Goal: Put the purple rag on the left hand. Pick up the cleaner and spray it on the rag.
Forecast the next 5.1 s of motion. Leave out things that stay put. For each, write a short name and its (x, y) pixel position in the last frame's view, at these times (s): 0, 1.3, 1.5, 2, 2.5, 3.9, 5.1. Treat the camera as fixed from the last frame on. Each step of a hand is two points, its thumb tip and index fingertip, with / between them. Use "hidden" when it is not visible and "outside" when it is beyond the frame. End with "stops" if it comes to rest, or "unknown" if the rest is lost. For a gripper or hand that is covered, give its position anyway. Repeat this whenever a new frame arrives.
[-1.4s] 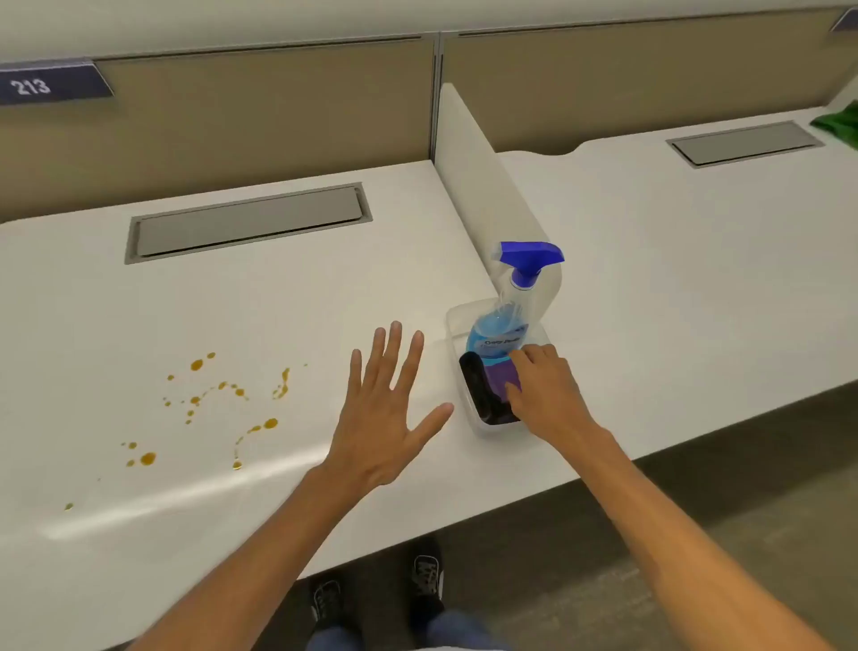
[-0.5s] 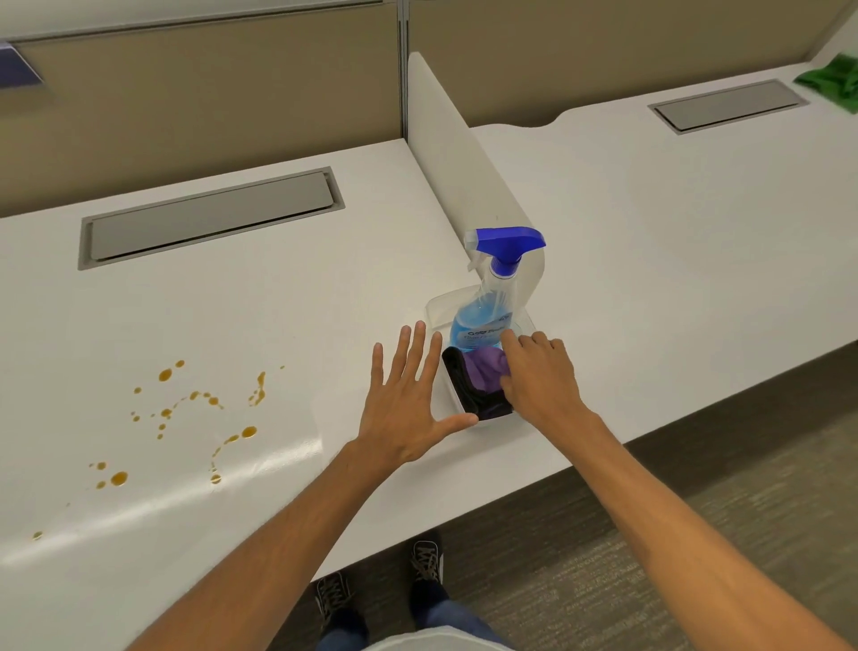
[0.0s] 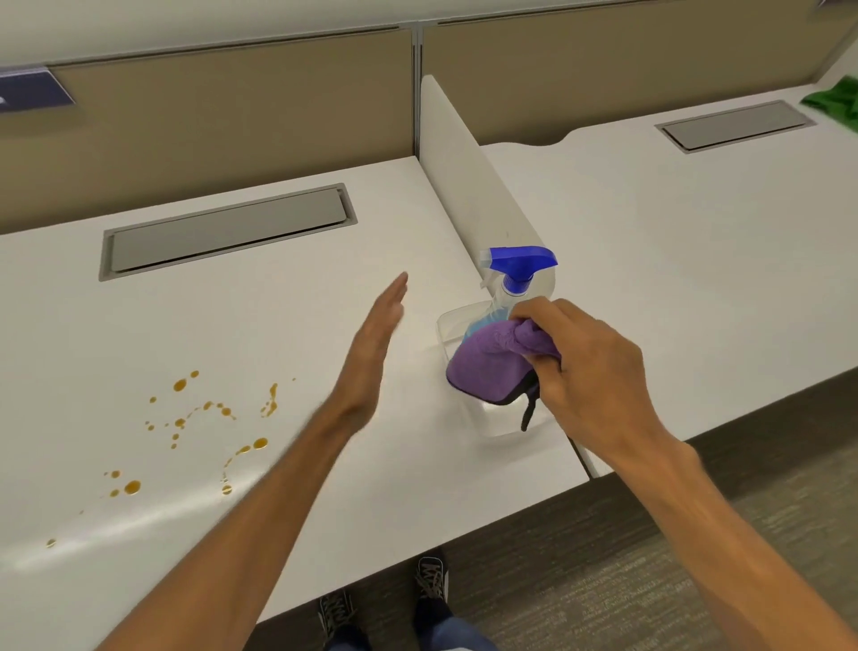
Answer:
purple rag with black trim: (499, 362) (333, 377) (318, 372) (280, 407) (307, 423) (256, 411) (149, 438)
blue spray cleaner bottle: (507, 298) (507, 298) (507, 298) (507, 298) (507, 298) (464, 344) (252, 542)
right hand: (521, 349)/(520, 317) (349, 464)/(296, 430) (316, 454)/(295, 411) (295, 477)/(244, 452) (419, 390)/(429, 360) (430, 304)/(426, 270) (151, 501)/(172, 480)

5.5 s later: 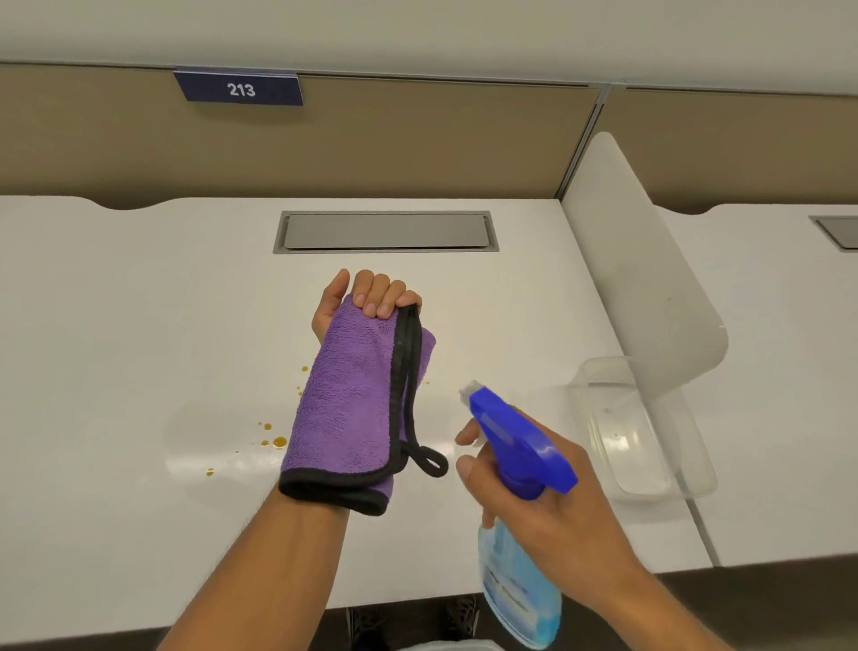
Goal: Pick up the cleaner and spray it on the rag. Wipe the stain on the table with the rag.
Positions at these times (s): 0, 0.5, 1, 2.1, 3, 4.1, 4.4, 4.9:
purple rag with black trim: (358, 403) (344, 425) (332, 430) (299, 438) (424, 366) (428, 360) (358, 379) (400, 360)
blue spray cleaner bottle: (519, 526) (550, 385) (537, 384) (552, 397) stops
left hand: (358, 272)/(367, 303) (347, 289)/(357, 321) (332, 297)/(342, 326) (303, 293)/(299, 331) (173, 426)/(148, 391) (162, 443)/(152, 411) (162, 444)/(152, 413) (166, 441)/(147, 403)
right hand: (460, 465)/(463, 444) (537, 351)/(535, 344) (523, 349)/(528, 342) (304, 412)/(355, 341) (433, 397)/(410, 344) (405, 366)/(410, 335) (336, 395)/(334, 362) (381, 365)/(382, 337)

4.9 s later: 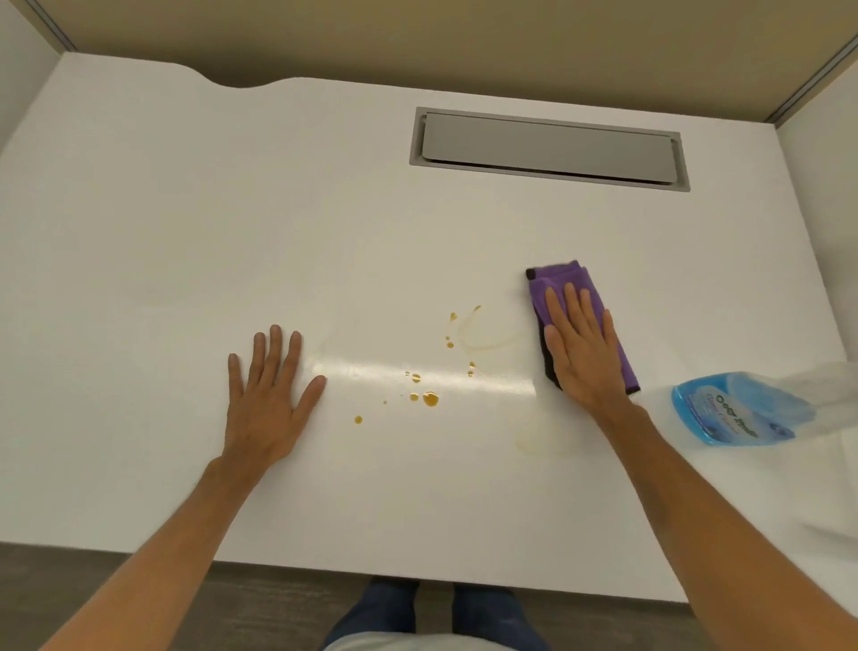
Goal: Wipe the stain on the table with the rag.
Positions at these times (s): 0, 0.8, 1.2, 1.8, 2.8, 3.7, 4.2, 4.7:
purple rag with black trim: (578, 326) (476, 321) (574, 401) (385, 379) (591, 378) (375, 431) (534, 368) (387, 389)
left hand: (313, 380)/(289, 335) (287, 378)/(277, 338) (297, 383)/(285, 340) (267, 367)/(275, 338) (290, 382)/(277, 342) (271, 384)/(260, 343) stops
right hand: (555, 329)/(554, 292) (470, 339)/(460, 305) (543, 413)/(568, 369) (356, 387)/(367, 344) (557, 379)/(586, 344) (361, 471)/(350, 422) (505, 385)/(518, 341) (363, 426)/(360, 374)

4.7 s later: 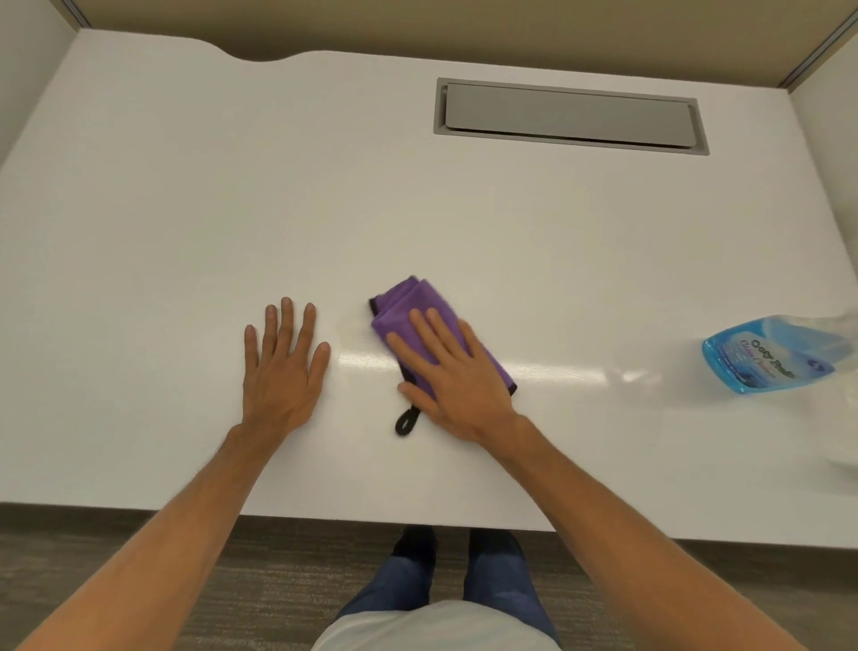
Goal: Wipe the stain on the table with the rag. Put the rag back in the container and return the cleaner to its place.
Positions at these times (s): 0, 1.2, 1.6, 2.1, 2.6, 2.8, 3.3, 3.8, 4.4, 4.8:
purple rag with black trim: (432, 342) (507, 399) (678, 406) outside outside outside outside outside stops
blue spray cleaner bottle: (791, 350) (791, 350) (791, 350) (791, 350) (791, 350) (791, 350) (791, 350) (791, 350) (820, 322) outside
left hand: (318, 348)/(303, 308) (463, 373)/(470, 350) (606, 394)/(604, 355) outside outside outside outside outside (769, 373)/(757, 296) (816, 372)/(807, 293)
right hand: (406, 383)/(401, 333) (538, 418)/(531, 388) (688, 406)/(710, 379) outside outside outside outside outside outside outside

